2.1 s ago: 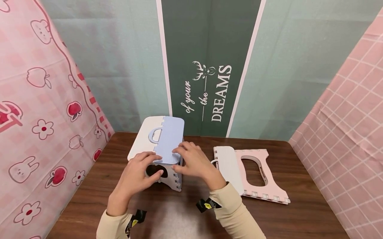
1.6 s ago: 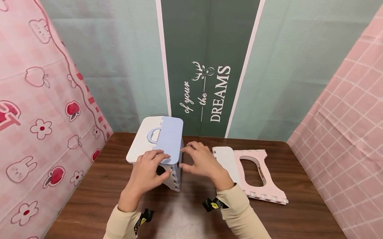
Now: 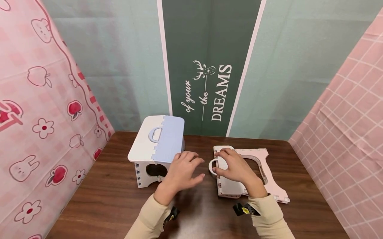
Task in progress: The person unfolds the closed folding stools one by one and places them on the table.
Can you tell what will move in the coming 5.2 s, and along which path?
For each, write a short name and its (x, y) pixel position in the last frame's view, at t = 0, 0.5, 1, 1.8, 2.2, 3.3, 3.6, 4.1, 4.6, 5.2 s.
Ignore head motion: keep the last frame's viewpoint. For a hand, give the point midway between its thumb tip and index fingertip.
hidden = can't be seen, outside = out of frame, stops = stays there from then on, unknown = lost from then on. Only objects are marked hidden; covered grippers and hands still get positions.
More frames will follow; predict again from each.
left hand: (206, 169) (213, 175) (216, 182) (221, 186) (223, 187) (226, 188) (226, 190) (226, 190) (225, 189) (226, 185)
right hand: (218, 163) (227, 167) (236, 174) (249, 180) (254, 182) (271, 187) (276, 189) (280, 195) (280, 198) (280, 200)

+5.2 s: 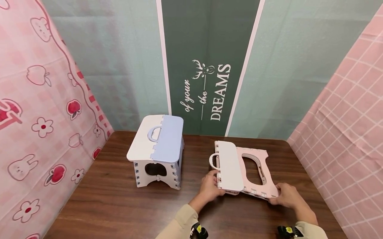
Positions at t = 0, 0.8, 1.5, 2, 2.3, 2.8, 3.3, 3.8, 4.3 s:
pink and white folding stool: (245, 169) (243, 166) (241, 163) (239, 161) (238, 160) (238, 158) (238, 157) (237, 156) (237, 154)
left hand: (225, 184) (226, 175) (228, 169) (228, 166) (228, 164) (231, 163) (237, 161) (241, 160) (247, 158)
right hand: (278, 199) (273, 198) (269, 201) (262, 197) (260, 197) (256, 197) (254, 195) (249, 193) (248, 195)

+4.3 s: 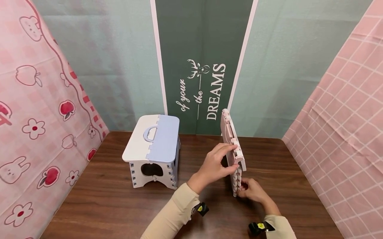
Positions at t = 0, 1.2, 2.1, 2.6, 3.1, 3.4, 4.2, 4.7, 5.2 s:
left hand: (242, 157) (248, 156) (251, 156) (250, 156) (251, 155) (251, 155) (249, 158) (239, 163) (237, 171)
right hand: (244, 193) (239, 193) (238, 191) (244, 183) (243, 177) stops

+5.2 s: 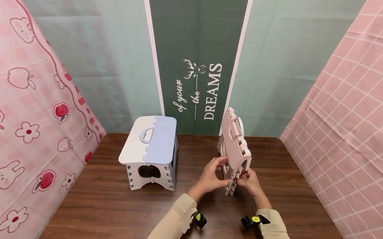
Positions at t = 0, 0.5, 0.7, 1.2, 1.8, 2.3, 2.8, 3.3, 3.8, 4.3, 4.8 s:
left hand: (234, 171) (234, 175) (235, 177) (235, 181) (234, 181) (230, 180) (229, 180) (227, 180) (225, 180) stops
right hand: (241, 176) (241, 176) (241, 176) (241, 177) (241, 177) (241, 177) (242, 177) (247, 177) (251, 177) (254, 178) (256, 178)

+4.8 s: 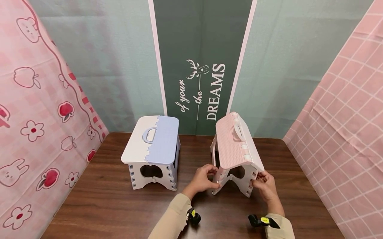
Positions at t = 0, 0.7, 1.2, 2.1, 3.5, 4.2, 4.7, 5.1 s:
left hand: (224, 181) (222, 181) (223, 181) (221, 176) (236, 158) (243, 158) stops
right hand: (258, 179) (260, 180) (259, 181) (259, 180) (260, 156) (253, 151) stops

